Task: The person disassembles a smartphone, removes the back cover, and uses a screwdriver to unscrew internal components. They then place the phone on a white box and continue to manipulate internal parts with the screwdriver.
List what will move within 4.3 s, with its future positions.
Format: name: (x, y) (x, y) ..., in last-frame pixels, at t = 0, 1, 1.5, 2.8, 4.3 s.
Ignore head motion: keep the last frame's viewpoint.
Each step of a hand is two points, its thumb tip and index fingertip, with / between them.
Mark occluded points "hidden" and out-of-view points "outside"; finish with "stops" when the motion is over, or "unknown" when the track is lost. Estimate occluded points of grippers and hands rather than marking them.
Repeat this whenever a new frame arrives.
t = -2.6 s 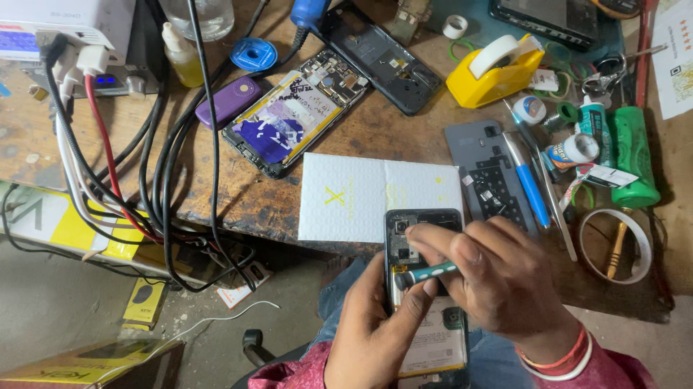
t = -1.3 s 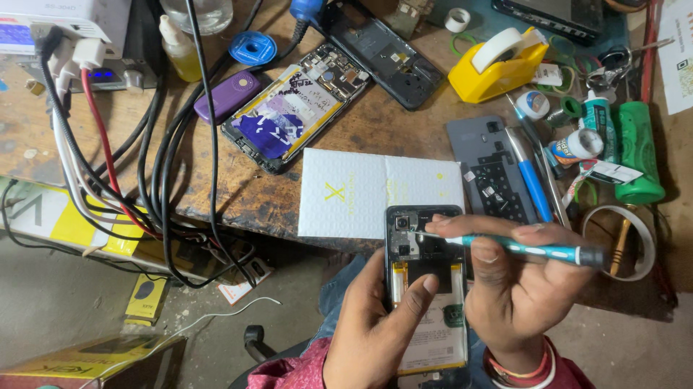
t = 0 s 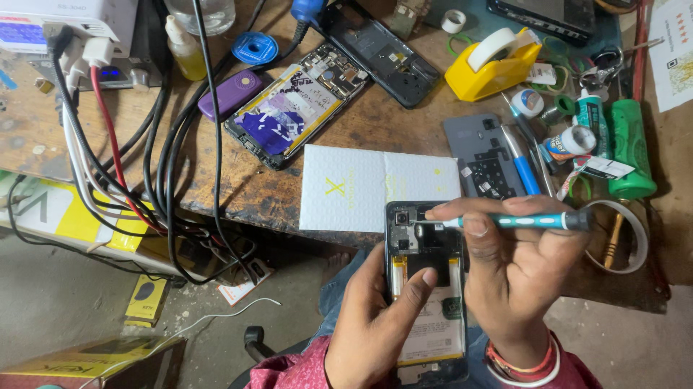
black smartphone with back cover removed: (427, 290) (471, 333) outside outside outside
teal precision screwdriver: (505, 221) (553, 284) outside outside outside
left hand: (431, 273)/(429, 250) (478, 331)/(478, 296) outside/(561, 384) outside outside
right hand: (474, 218)/(515, 206) (572, 289)/(677, 274) outside outside outside

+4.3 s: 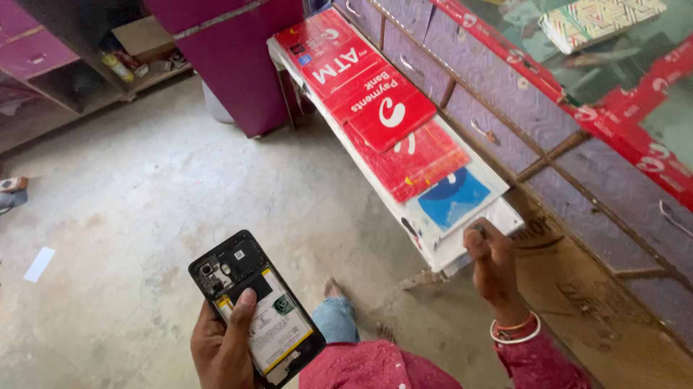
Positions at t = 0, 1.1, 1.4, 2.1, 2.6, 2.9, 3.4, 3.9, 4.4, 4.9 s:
black smartphone with back cover removed: (257, 309) (254, 58) (252, 52) (249, 58) (253, 55) (254, 53) (260, 30) (259, 37) (260, 32) (263, 30)
teal precision screwdriver: (479, 232) (471, 9) outside (455, 45) (390, 122) (397, 124) (398, 131) (390, 128) stops
left hand: (248, 290)/(245, 273) (249, 40)/(250, 42) (247, 35)/(248, 36) (244, 41)/(246, 42) (248, 38)/(251, 40) (250, 37)/(255, 38) (257, 15)/(264, 16) (255, 21)/(263, 24) (257, 17)/(265, 20) (259, 14)/(268, 18)
right hand: (475, 232)/(471, 245) outside outside (448, 24)/(450, 32) (375, 112)/(377, 116) (383, 111)/(384, 116) (386, 119)/(387, 123) (376, 115)/(380, 122) stops

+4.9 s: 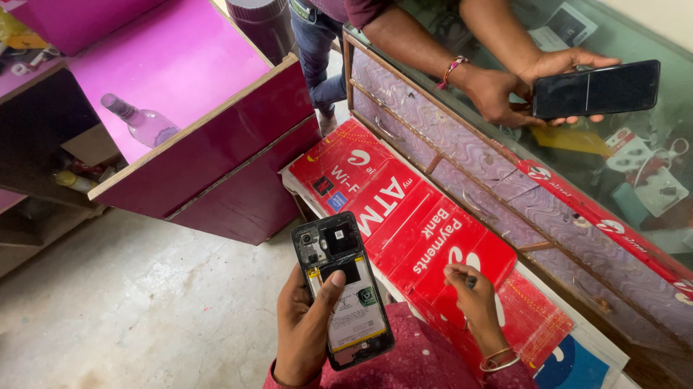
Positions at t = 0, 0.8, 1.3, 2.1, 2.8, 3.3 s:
teal precision screwdriver: (470, 284) (468, 287) (465, 286) (507, 264) (460, 286) (456, 296)
right hand: (448, 270)/(447, 269) (446, 272)/(445, 271) (444, 272)/(443, 273) (510, 234)/(496, 235) (458, 250)/(452, 256) (451, 259)/(445, 264)

